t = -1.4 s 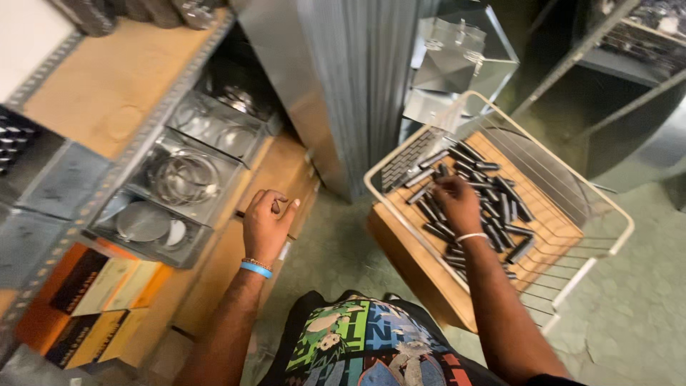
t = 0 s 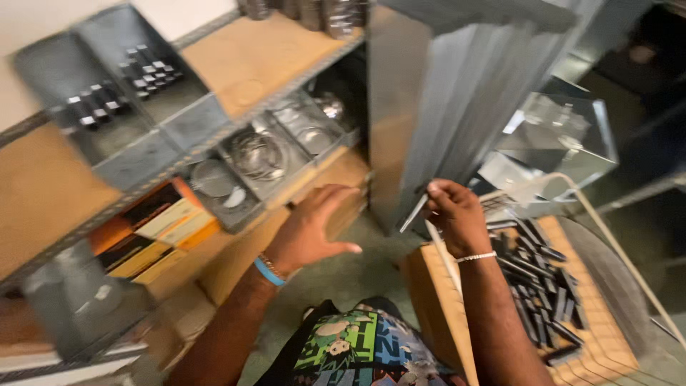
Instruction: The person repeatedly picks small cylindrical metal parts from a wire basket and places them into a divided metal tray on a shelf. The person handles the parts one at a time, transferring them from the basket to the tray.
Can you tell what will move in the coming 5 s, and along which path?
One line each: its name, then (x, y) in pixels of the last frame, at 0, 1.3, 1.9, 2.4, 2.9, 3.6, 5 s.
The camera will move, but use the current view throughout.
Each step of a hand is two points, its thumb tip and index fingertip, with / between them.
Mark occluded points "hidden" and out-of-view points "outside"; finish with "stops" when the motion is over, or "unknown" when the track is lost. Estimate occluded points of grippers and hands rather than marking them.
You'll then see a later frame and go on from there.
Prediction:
left hand: (362, 247)/(358, 186) (158, 92)/(143, 73) (188, 95)/(174, 80) (293, 185)/(289, 164) (370, 228)/(368, 208) (435, 295)/(432, 275) (252, 202)/(233, 150)
right hand: (428, 189)/(428, 188) (254, 73)/(252, 77) (276, 72)/(269, 80) (360, 166)/(363, 164) (488, 251)/(504, 244) (484, 314)/(487, 303) (281, 174)/(280, 173)

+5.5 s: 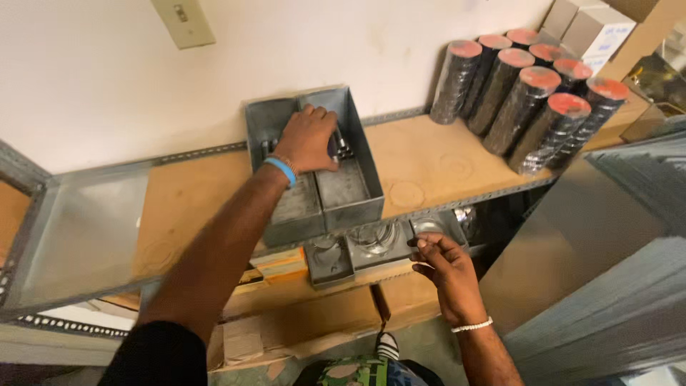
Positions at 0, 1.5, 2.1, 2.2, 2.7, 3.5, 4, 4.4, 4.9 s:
black metal pipe nipple: hidden hidden hidden hidden hidden outside (420, 379) (346, 180) (346, 136)
left hand: (335, 169)/(329, 129) (466, 362)/(467, 344) outside outside outside outside outside/(427, 358) (349, 202)/(340, 157) (349, 156)/(345, 124)
right hand: (422, 243)/(419, 240) outside outside outside outside outside (454, 364)/(436, 351) (460, 291)/(452, 282) (464, 227)/(459, 227)

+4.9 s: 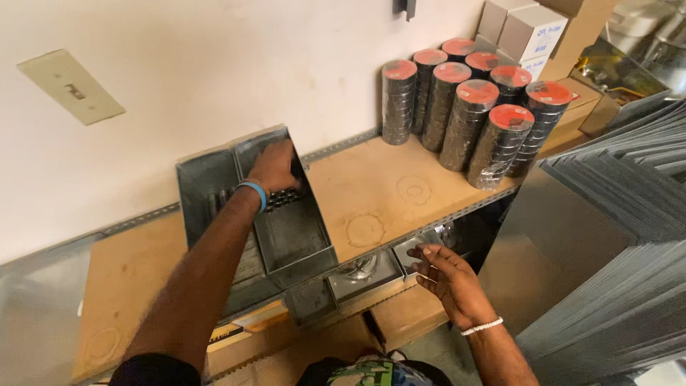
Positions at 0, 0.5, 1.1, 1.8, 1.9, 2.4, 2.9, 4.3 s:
left hand: (303, 188)/(294, 156) (306, 184)/(297, 167) (394, 356)/(393, 332) outside outside outside outside (277, 193)/(270, 175)
right hand: (427, 252)/(423, 251) (420, 249)/(412, 249) outside outside outside outside outside (405, 268)/(400, 262)

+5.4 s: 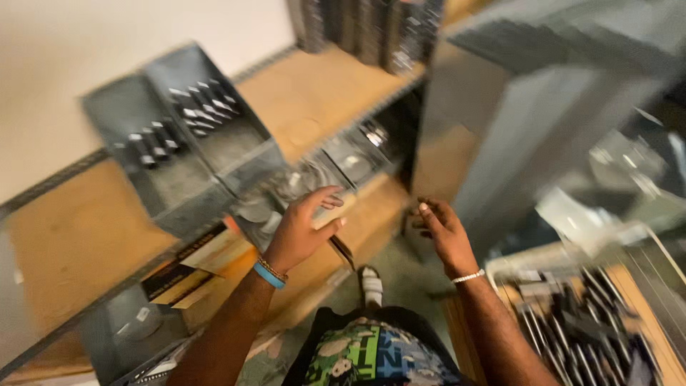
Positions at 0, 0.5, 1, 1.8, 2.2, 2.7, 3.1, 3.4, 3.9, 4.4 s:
black metal pipe nipple: hidden hidden hidden hidden hidden hidden (531, 336) (433, 343) (354, 307) (232, 137)
left hand: (342, 223)/(342, 187) (397, 280)/(397, 258) (443, 328)/(439, 312) (465, 364)/(462, 347) (471, 368)/(468, 350) (462, 365)/(460, 348) outside/(479, 336) outside/(454, 312) (364, 351)/(348, 272) (256, 160)/(216, 109)
right hand: (420, 205)/(421, 202) (529, 317)/(548, 312) outside/(553, 380) outside/(530, 382) outside/(519, 375) (532, 384)/(529, 371) (541, 331)/(548, 317) (434, 312)/(428, 290) (353, 278)/(350, 268) (341, 168)/(336, 170)

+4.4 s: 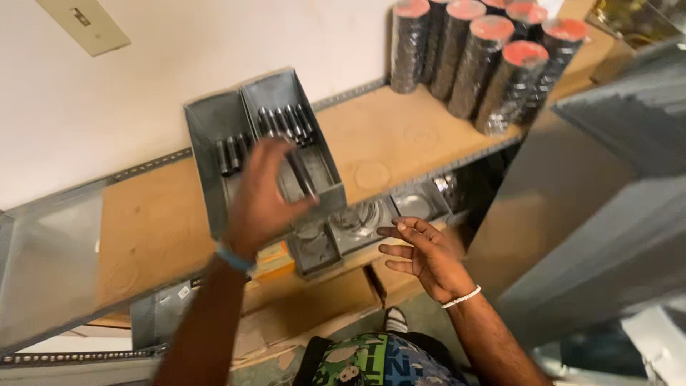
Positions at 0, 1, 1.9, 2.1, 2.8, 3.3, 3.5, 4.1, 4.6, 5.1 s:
black metal pipe nipple: hidden hidden hidden hidden hidden hidden hidden hidden outside (377, 360)
left hand: (318, 201)/(294, 146) (321, 128)/(320, 108) (446, 379)/(454, 353) outside/(471, 378) outside outside outside outside outside outside/(387, 328)
right hand: (401, 225)/(394, 223) (442, 175)/(418, 184) outside outside outside outside outside outside outside/(509, 365) (383, 326)/(390, 293)

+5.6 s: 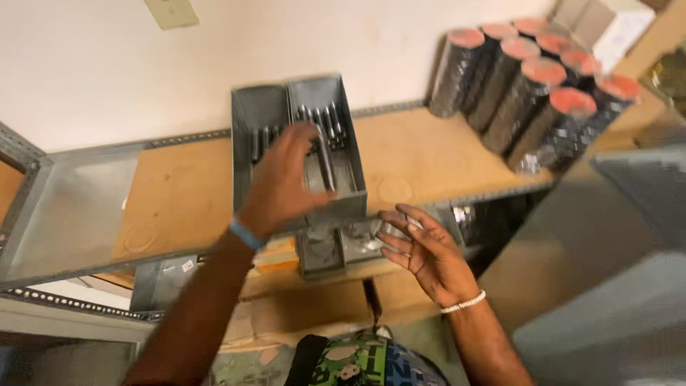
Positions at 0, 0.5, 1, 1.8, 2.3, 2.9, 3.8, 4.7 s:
black metal pipe nipple: (325, 163) (328, 118) hidden hidden hidden hidden hidden hidden
black metal pipe nipple: hidden hidden hidden hidden hidden hidden outside (324, 124)
left hand: (336, 194)/(317, 130) (331, 136)/(324, 112) (364, 143)/(364, 116) (413, 384)/(427, 342) outside outside outside (326, 146)/(323, 112)
right hand: (409, 227)/(398, 207) (453, 198)/(436, 195) (499, 215)/(448, 212) outside outside outside outside (432, 226)/(425, 227)

